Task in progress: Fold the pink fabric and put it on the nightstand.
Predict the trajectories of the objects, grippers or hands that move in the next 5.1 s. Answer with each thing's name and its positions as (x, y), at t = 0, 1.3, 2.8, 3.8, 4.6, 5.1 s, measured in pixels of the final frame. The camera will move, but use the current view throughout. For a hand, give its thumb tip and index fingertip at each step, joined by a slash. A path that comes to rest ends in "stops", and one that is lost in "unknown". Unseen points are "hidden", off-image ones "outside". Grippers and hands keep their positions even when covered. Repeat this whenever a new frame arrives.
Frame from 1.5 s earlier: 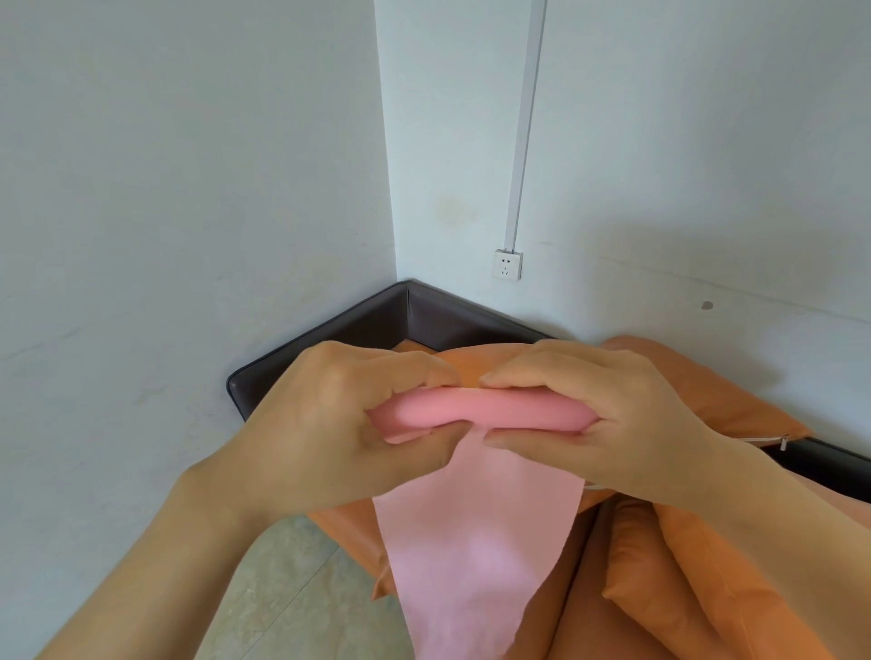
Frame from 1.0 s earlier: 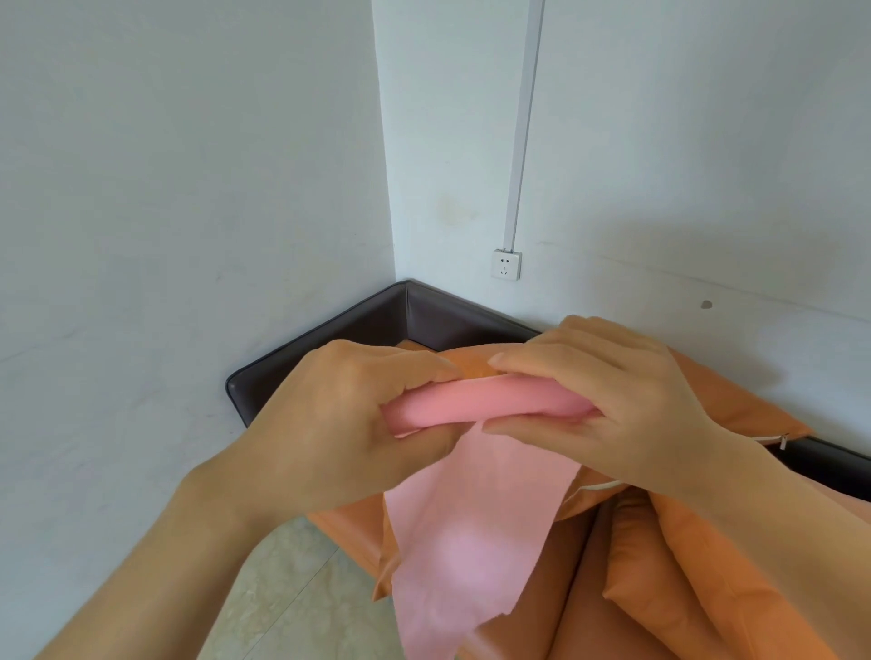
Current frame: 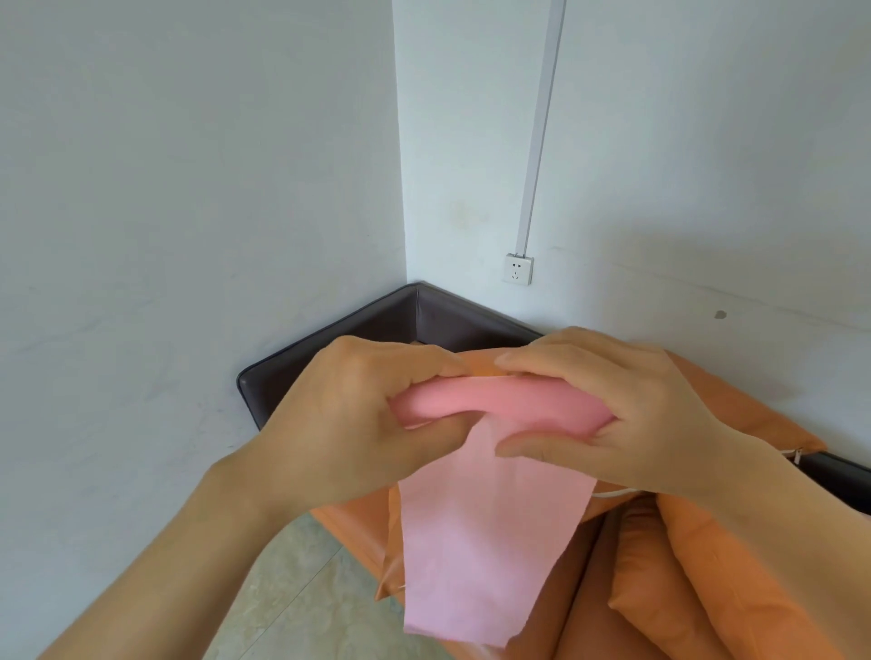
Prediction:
pink fabric: (497, 444) (497, 447) (517, 444) (507, 436) (500, 428) (499, 425)
left hand: (474, 411)/(493, 388) (487, 420)/(498, 376) (486, 404)/(521, 365) (487, 424)/(504, 382) (475, 395)/(498, 372) (478, 401)/(501, 365)
right hand: (501, 434)/(500, 358) (506, 425)/(498, 368) (533, 398)/(509, 368) (518, 405)/(497, 381) (508, 411)/(492, 357) (503, 409)/(490, 353)

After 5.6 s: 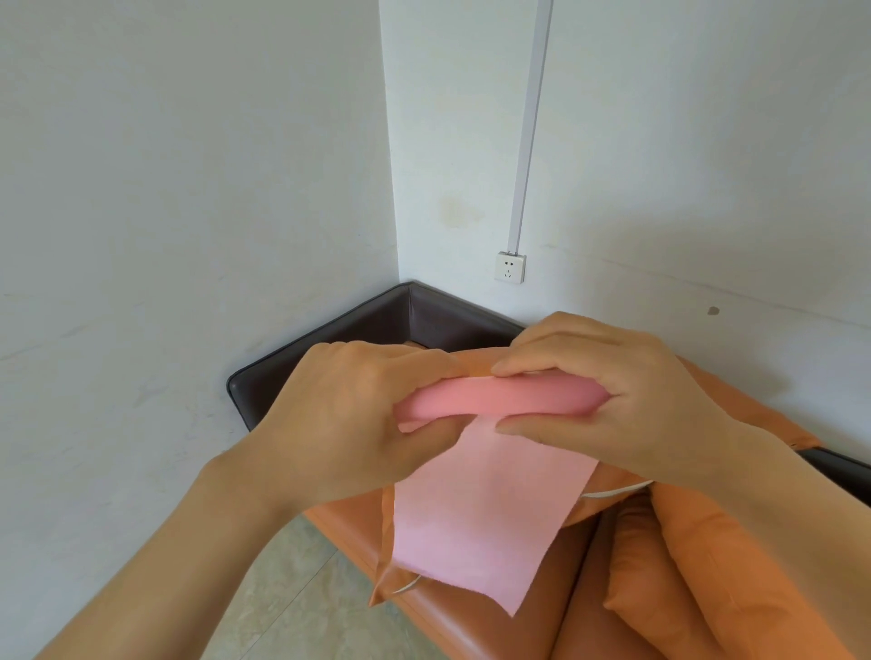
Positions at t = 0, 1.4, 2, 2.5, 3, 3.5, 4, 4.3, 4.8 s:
pink fabric: (493, 435) (495, 429) (483, 432) (486, 427) (490, 428) (494, 421) (493, 415) (492, 410) (480, 411)
left hand: (463, 409)/(479, 384) (457, 392)/(473, 365) (454, 393)/(458, 388) (466, 409)/(477, 370) (469, 420)/(475, 376) (464, 401)/(474, 378) (469, 378)/(476, 360) (486, 406)/(496, 352) (454, 388)/(447, 396)
right hand: (499, 421)/(491, 364) (507, 387)/(498, 351) (496, 407)/(489, 366) (506, 392)/(494, 367) (507, 397)/(490, 363) (514, 386)/(501, 358) (505, 388)/(499, 345) (512, 378)/(499, 354) (490, 394)/(489, 355)

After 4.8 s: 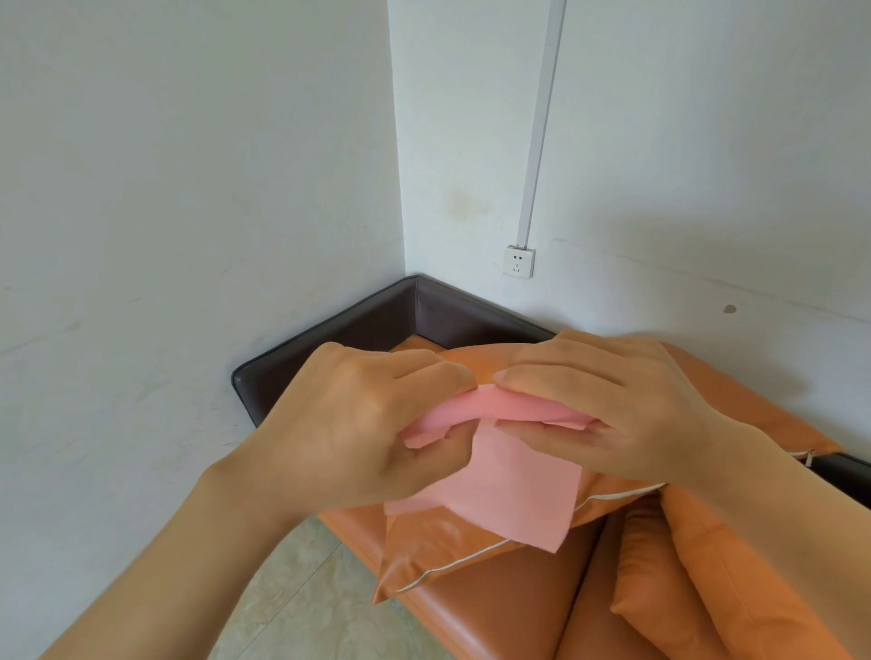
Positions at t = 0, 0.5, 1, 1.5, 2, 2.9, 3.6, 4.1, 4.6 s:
pink fabric: (490, 425) (485, 422) (487, 422) (504, 412) (508, 422) (495, 409) (460, 413) (480, 458) (754, 596)
left hand: (463, 400)/(454, 407) (456, 398)/(473, 370) (450, 398)/(483, 366) (471, 401)/(489, 369) (482, 421)/(483, 389) (455, 413)/(451, 396) (418, 415)/(413, 395) (416, 434)/(433, 427) (684, 567)/(685, 548)
right hand: (501, 406)/(501, 365) (499, 413)/(487, 359) (509, 406)/(495, 369) (524, 403)/(506, 370) (522, 417)/(506, 384) (503, 402)/(496, 364) (478, 409)/(474, 371) (496, 474)/(491, 421) (793, 624)/(774, 558)

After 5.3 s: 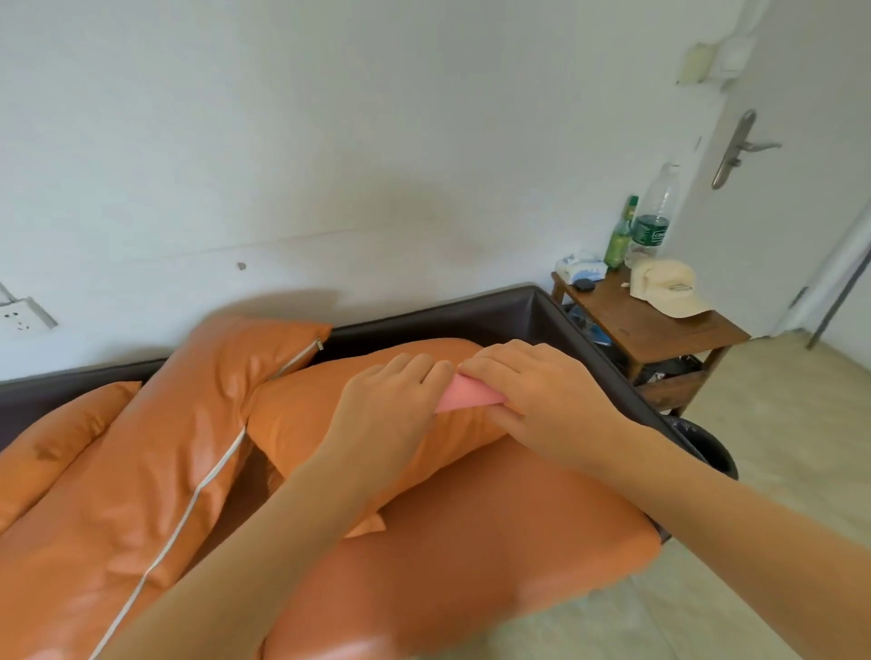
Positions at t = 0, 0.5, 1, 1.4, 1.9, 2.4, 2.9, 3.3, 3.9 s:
pink fabric: (464, 393) (585, 297) (619, 265) (656, 259) (654, 271) (623, 287) (629, 291) (636, 286) (618, 280)
left hand: (424, 416)/(438, 385) (535, 337)/(554, 312) (583, 307)/(593, 286) (622, 292)/(627, 280) (621, 294)/(628, 289) (596, 308)/(601, 302) (611, 304)/(612, 300) (621, 298)/(622, 295) (596, 299)/(602, 284)
right hand: (485, 397)/(462, 368) (592, 319)/(575, 300) (625, 284)/(611, 273) (649, 292)/(642, 271) (642, 304)/(643, 286) (612, 315)/(616, 302) (619, 313)/(624, 301) (627, 307)/(633, 295) (606, 303)/(614, 293)

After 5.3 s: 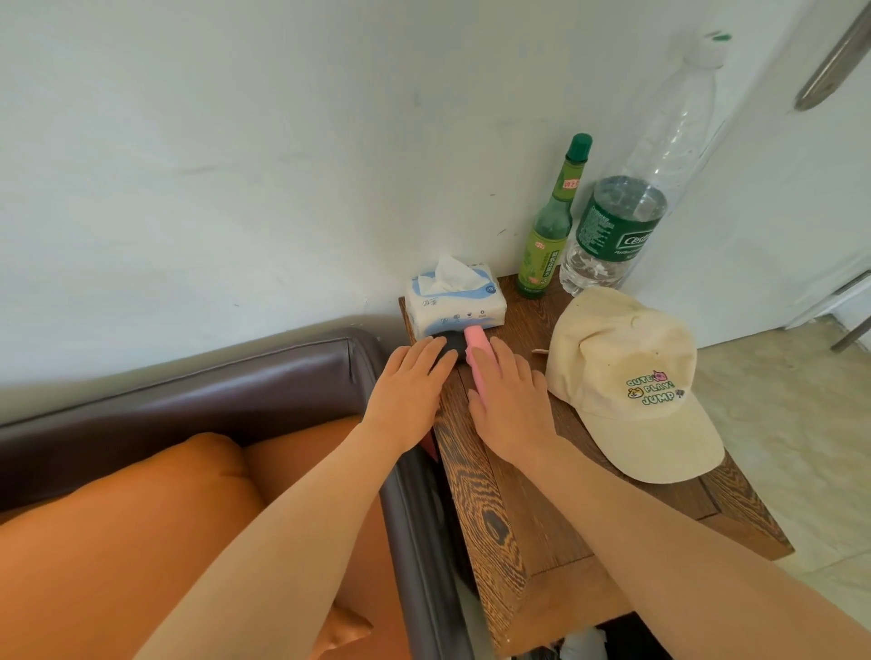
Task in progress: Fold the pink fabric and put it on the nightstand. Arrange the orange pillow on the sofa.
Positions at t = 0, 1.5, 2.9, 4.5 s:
pink fabric: (479, 367) outside hidden hidden
large orange pillow: (122, 551) (122, 551) (57, 653) (116, 548)
left hand: (430, 405)/(443, 363) outside outside unknown
right hand: (472, 392)/(475, 345) outside outside outside

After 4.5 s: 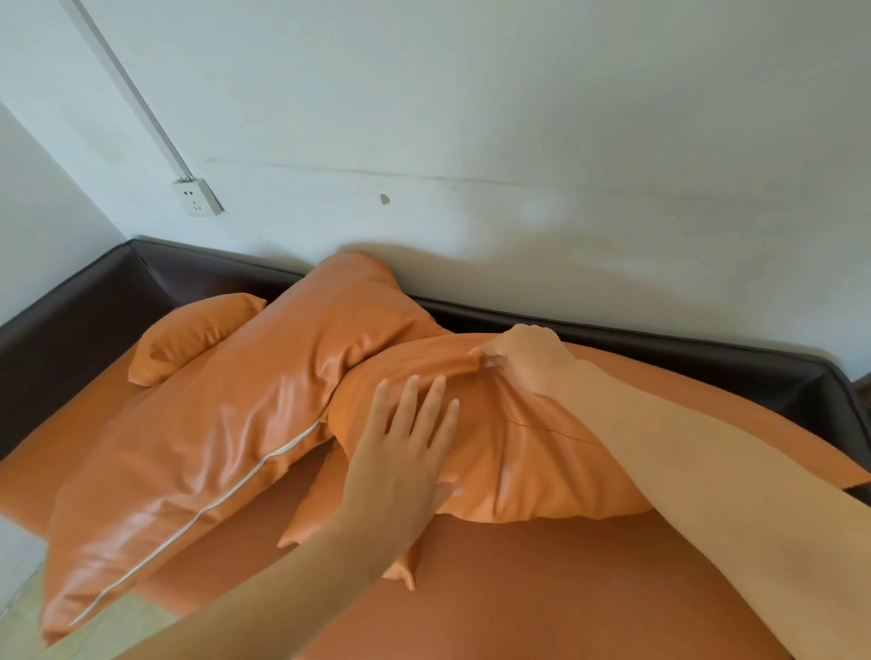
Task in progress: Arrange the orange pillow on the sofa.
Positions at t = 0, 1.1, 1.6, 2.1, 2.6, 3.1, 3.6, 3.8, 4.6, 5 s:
large orange pillow: (572, 429) (576, 403) (577, 383) (568, 392) (577, 392) (546, 377) stops
small orange pillow: (327, 504) (327, 504) (327, 504) (327, 504) (327, 504) (327, 504) (338, 511) (331, 513) (327, 555) (325, 557)
left hand: (461, 470)/(458, 385) (432, 436)/(439, 378) (450, 348)/(439, 281) (432, 346)/(429, 307) (420, 409)/(420, 364) (368, 563)/(378, 498) (332, 561)/(358, 491) (328, 552)/(357, 493) (352, 619)/(361, 544) (354, 590)/(331, 510)
right hand: (486, 359)/(480, 365) (473, 387)/(457, 335) (451, 362)/(445, 319) (451, 385)/(454, 334) (452, 415)/(455, 367) (406, 572)/(405, 510) (390, 581)/(367, 511) (399, 574)/(363, 512) (406, 607)/(363, 558) (354, 572)/(404, 508)

